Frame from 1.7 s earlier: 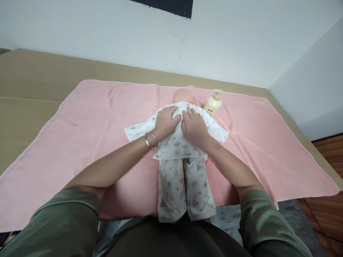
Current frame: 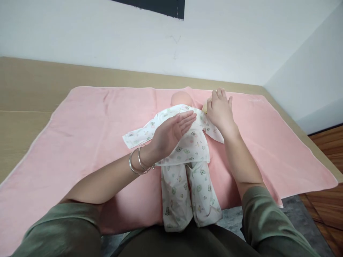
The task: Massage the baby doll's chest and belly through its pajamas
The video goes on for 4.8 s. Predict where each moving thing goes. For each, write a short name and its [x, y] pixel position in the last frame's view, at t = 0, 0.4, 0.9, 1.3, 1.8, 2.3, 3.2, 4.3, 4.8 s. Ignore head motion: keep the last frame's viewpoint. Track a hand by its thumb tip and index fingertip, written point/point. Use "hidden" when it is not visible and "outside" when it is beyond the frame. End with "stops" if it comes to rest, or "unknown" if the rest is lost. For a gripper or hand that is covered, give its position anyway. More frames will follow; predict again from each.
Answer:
right hand: [210, 99]/[211, 89] [144, 186]/[138, 144] [151, 176]/[151, 135] [150, 184]/[136, 146] [185, 124]/[179, 111] [184, 122]/[184, 112] [184, 118]/[188, 111] [184, 123]/[187, 116] [186, 120]/[186, 111]

